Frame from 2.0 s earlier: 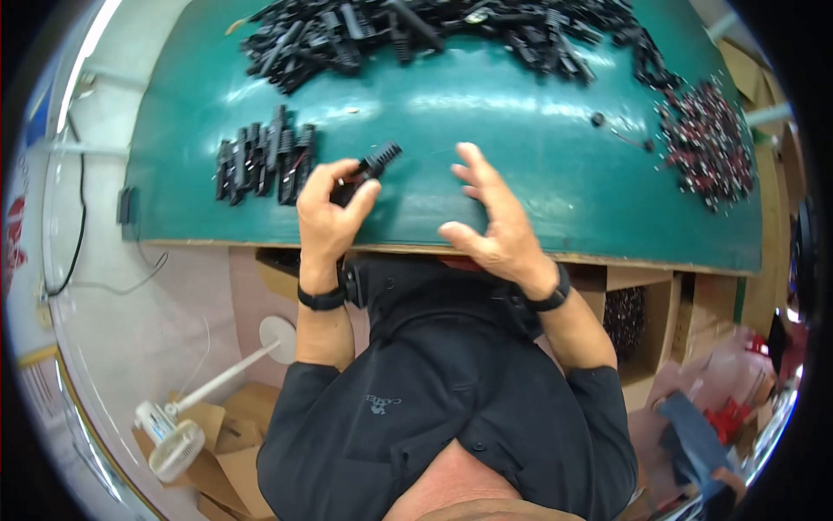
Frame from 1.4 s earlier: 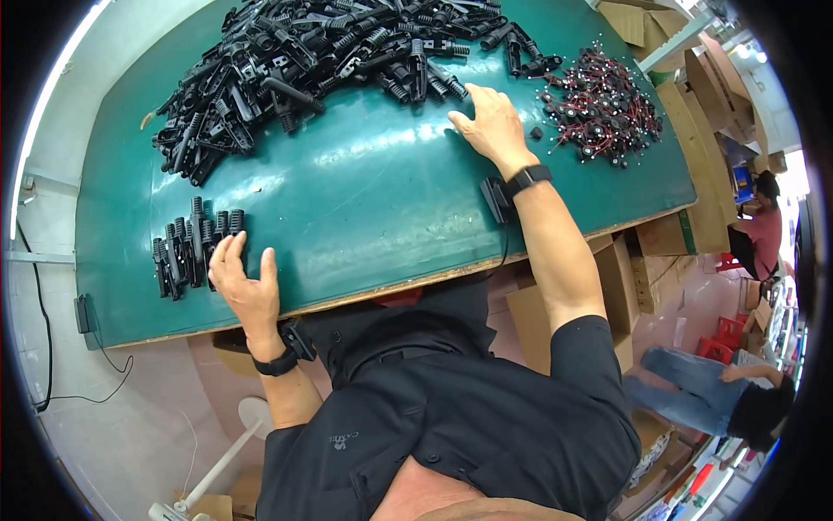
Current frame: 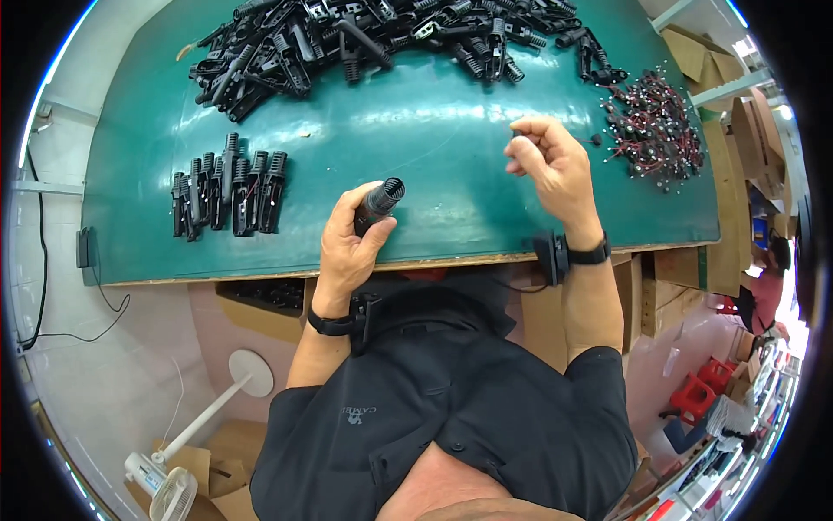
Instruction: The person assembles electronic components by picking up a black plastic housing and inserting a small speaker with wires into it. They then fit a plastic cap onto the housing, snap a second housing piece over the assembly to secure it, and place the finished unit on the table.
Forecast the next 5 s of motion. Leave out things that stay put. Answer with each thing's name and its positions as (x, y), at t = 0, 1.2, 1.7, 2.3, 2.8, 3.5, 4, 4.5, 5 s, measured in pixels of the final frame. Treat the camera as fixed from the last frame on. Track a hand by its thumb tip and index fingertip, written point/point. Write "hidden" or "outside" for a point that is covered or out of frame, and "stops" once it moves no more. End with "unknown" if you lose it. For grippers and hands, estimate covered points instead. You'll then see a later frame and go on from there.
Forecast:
black ribbed plastic housing: (376, 204) (372, 221) (371, 220) (371, 221) (372, 221) (374, 222) (372, 220) (374, 219) (382, 217)
small speaker with red wires: (518, 135) (469, 226) (474, 227) (483, 232) (481, 235) (483, 234) (486, 227) (486, 218) (486, 209)
left hand: (394, 221)/(377, 188) (411, 224)/(395, 185) (413, 223)/(397, 185) (418, 224)/(402, 188) (418, 225)/(404, 189) (420, 228)/(406, 192) (421, 225)/(406, 190) (424, 222)/(407, 187) (425, 222)/(414, 190)
right hand: (516, 143)/(514, 134) (452, 248)/(442, 225) (455, 249)/(449, 228) (458, 251)/(455, 232) (458, 252)/(452, 235) (459, 240)/(452, 232) (459, 235)/(458, 231) (462, 230)/(466, 229) (462, 220)/(464, 218)

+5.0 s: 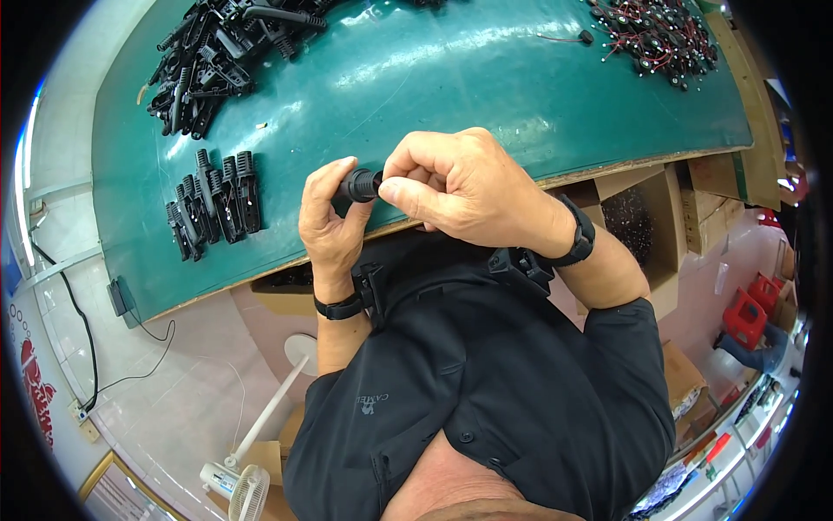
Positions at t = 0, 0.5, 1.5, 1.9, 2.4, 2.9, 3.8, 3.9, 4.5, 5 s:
black ribbed plastic housing: (357, 188) (375, 182) (375, 172) (381, 175) (384, 175) (378, 183) (381, 183) (381, 183) (377, 183) (388, 189)
small speaker with red wires: (379, 181) (401, 159) (402, 144) (401, 145) (395, 153) (395, 159) hidden hidden hidden hidden
left hand: (377, 192)/(347, 162) (376, 209)/(346, 179) (340, 197)/(345, 174) (335, 189)/(348, 168) (352, 197)/(352, 171) (365, 218)/(353, 175) (366, 211)/(358, 170) (365, 211)/(357, 170) (364, 214)/(357, 174) (371, 219)/(368, 181)
right hand: (389, 190)/(394, 185) (403, 169)/(395, 147) (403, 147)/(391, 137) (398, 142)/(390, 136) (397, 152)/(394, 146) (396, 169)/(390, 152) (393, 185)/(387, 137) (393, 185)/(386, 136) (384, 207)/(379, 131) (365, 235)/(367, 107)

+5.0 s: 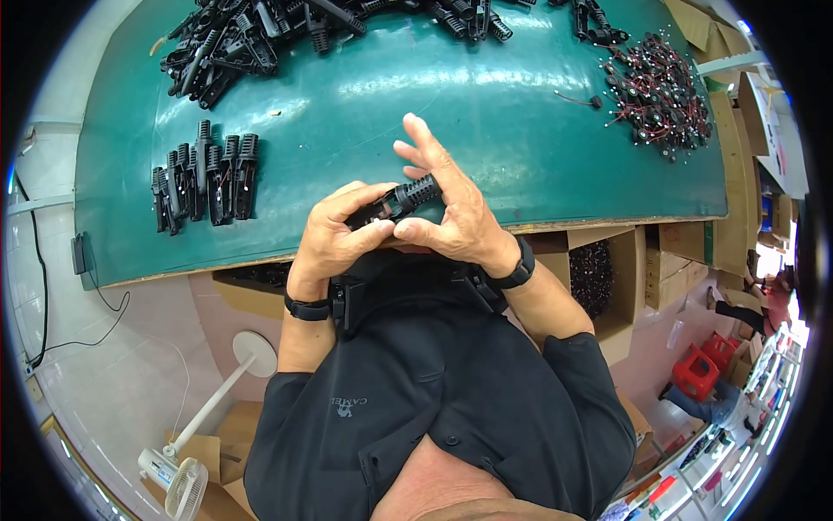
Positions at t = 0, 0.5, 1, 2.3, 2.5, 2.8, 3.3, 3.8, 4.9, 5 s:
black ribbed plastic housing: (396, 202) (386, 204) (378, 199) (245, 175) stops
black ribbed plastic housing: (337, 13) (337, 13) (337, 13) (337, 13) (337, 13) (345, 62) (362, 167) (340, 156) (321, 196) (320, 196)
small speaker with red wires: (596, 102) (596, 102) (596, 102) (596, 102) (596, 102) (596, 102) (596, 102) hidden (424, 126) (409, 150)
left hand: (388, 227)/(391, 190) (383, 230)/(386, 191) (377, 225)/(381, 188) (249, 195)/(223, 180) (270, 194)/(247, 179) (289, 198)/(269, 180) (349, 188)/(344, 151) (341, 178)/(321, 140) (344, 208)/(319, 172) (345, 208)/(320, 172)
right hand: (391, 240)/(417, 121) (385, 245)/(410, 121) (379, 259)/(408, 128) (563, 96)/(578, 74) (560, 84)/(575, 64) (393, 60)/(383, 28) (391, 169)/(388, 140) (598, 100)/(605, 98) (412, 136)/(423, 102) (403, 150)/(409, 125)

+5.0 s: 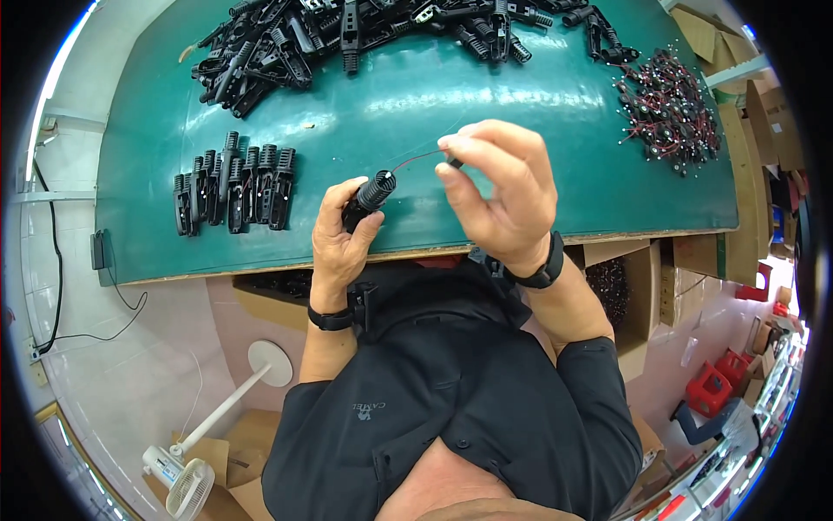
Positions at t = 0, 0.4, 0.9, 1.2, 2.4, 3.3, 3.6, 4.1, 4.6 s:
black ribbed plastic housing: (366, 201) (378, 200) (392, 200) (395, 201) (407, 204) (401, 200) (396, 203) (408, 209) (413, 207)
small speaker with red wires: (453, 160) (447, 194) (451, 213) (452, 210) (445, 182) hidden hidden hidden hidden
right hand: (447, 160)/(456, 139) (431, 219)/(431, 213) (436, 245)/(437, 242) (436, 239)/(437, 236) (442, 194)/(439, 175) (416, 227)/(431, 161) (414, 240)/(428, 165) (406, 246)/(427, 142) (408, 254)/(429, 147)

